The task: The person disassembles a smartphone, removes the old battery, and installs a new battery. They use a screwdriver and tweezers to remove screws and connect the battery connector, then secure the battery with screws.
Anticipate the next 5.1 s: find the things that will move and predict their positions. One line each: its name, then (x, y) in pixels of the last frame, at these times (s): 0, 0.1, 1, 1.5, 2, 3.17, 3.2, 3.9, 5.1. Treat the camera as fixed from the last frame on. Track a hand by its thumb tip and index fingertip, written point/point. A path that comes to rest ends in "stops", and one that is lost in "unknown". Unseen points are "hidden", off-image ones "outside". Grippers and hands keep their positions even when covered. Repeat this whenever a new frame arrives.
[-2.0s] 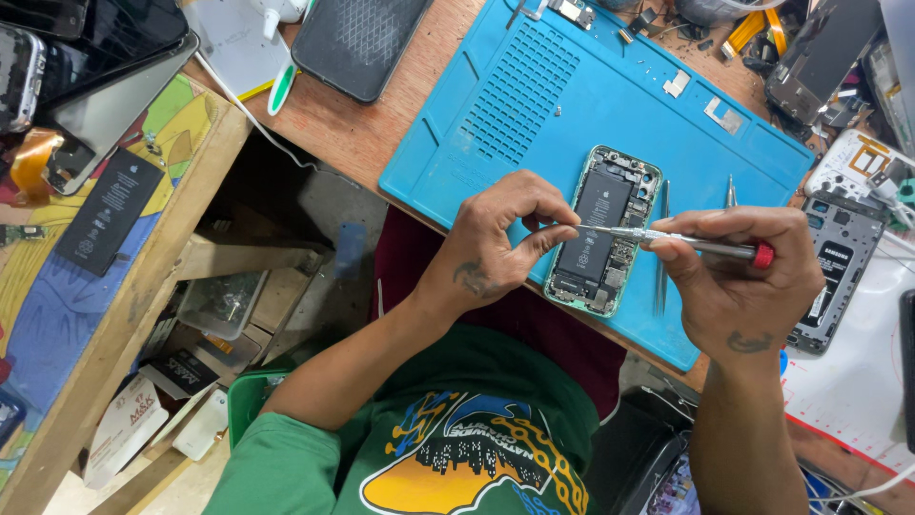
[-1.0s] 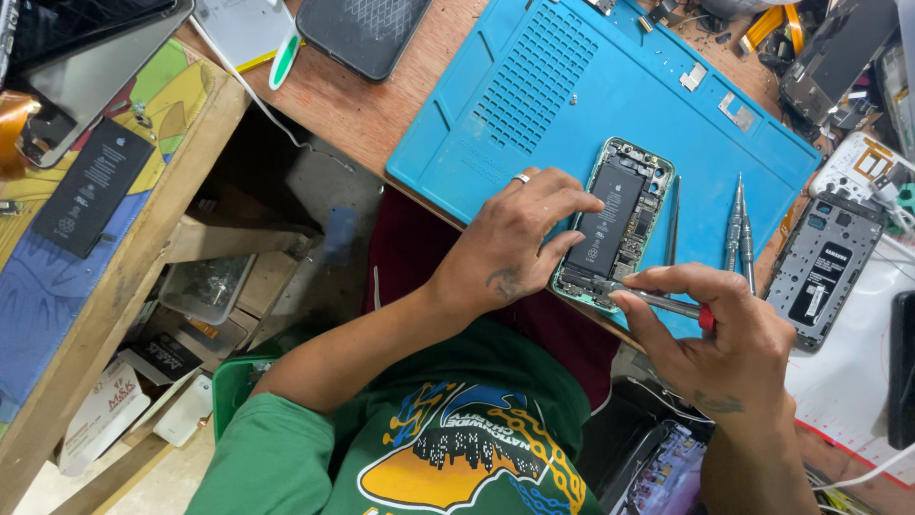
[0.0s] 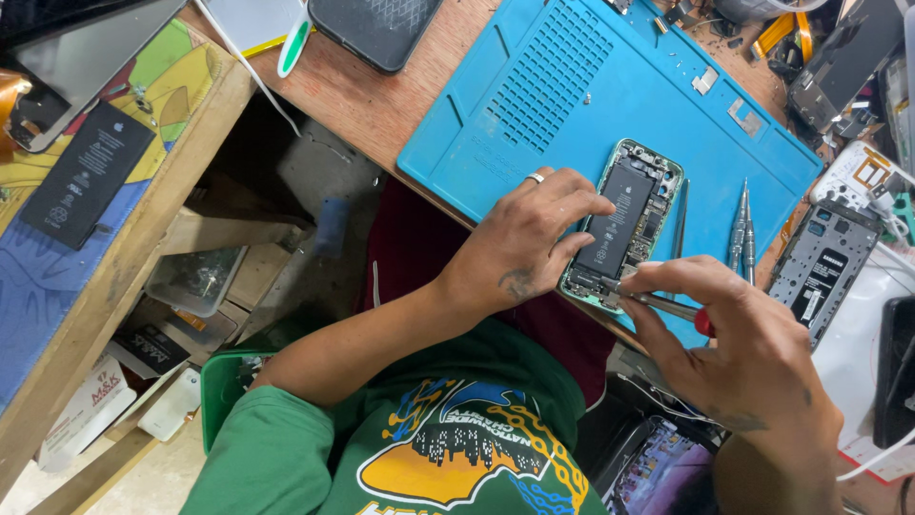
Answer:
red-capped silver screwdriver: (663, 305) (677, 304) (720, 274) (715, 281) (713, 281) (710, 293) (709, 293) (707, 294) (673, 304)
left hand: (585, 241)/(604, 209) (587, 241)/(602, 219) (602, 268)/(596, 250) (604, 270)/(593, 254) (602, 271)/(593, 255) (602, 274)/(593, 255) (601, 274)/(592, 255) (602, 276)/(593, 259) (587, 245)/(598, 225)
right hand: (625, 304)/(658, 264) (643, 303)/(689, 266) (700, 274)/(774, 244) (693, 281)/(768, 253) (691, 281)/(762, 251) (687, 283)/(770, 264) (685, 282)/(766, 263) (685, 283)/(766, 264) (643, 299)/(701, 265)

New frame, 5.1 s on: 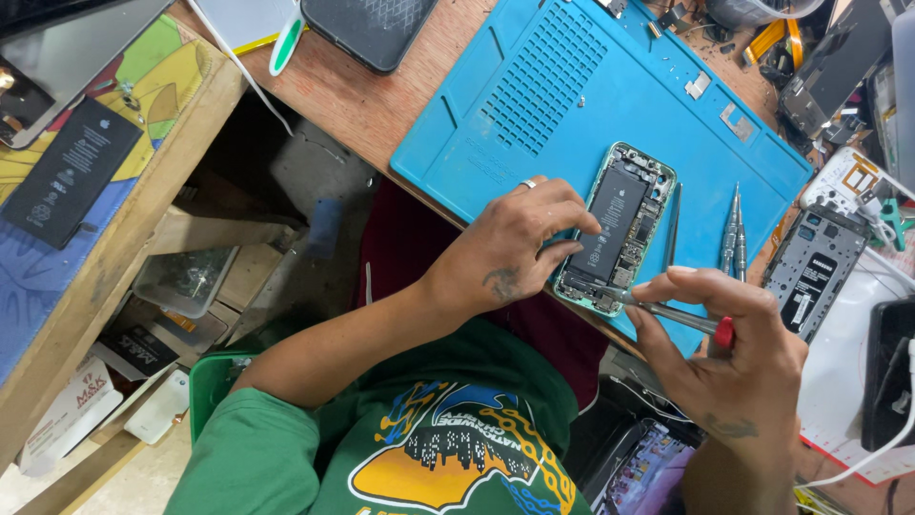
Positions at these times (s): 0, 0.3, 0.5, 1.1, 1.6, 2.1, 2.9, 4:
red-capped silver screwdriver: (663, 310) (656, 308) (653, 306) (642, 311) (625, 294) (619, 303) (617, 304) (758, 288)
left hand: (579, 249)/(589, 230) (578, 249)/(588, 232) (579, 249)/(586, 231) (576, 250)/(586, 233) (574, 248)/(578, 241) (573, 248)/(577, 241) (576, 250)/(575, 242) (586, 101)/(578, 89)
right hand: (633, 305)/(691, 272) (627, 303)/(672, 268) (626, 303)/(668, 267) (608, 312)/(635, 266) (596, 301)/(619, 247) (597, 295)/(603, 272) (592, 312)/(619, 293) (747, 291)/(790, 292)

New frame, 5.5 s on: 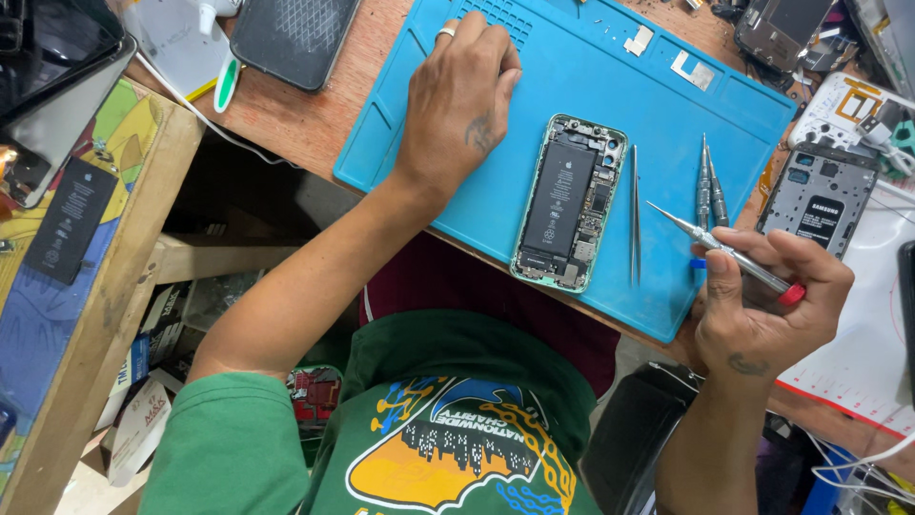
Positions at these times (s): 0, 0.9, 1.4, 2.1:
red-capped silver screwdriver: (725, 252) (717, 244) (718, 244) (651, 303)
left hand: (516, 71)/(503, 76) (534, 239)/(531, 225) (531, 238)/(536, 221) (525, 235)/(536, 219)
right hand: (713, 250)/(777, 244) (704, 236)/(752, 239) (706, 243)/(751, 243) (638, 294)/(693, 284)

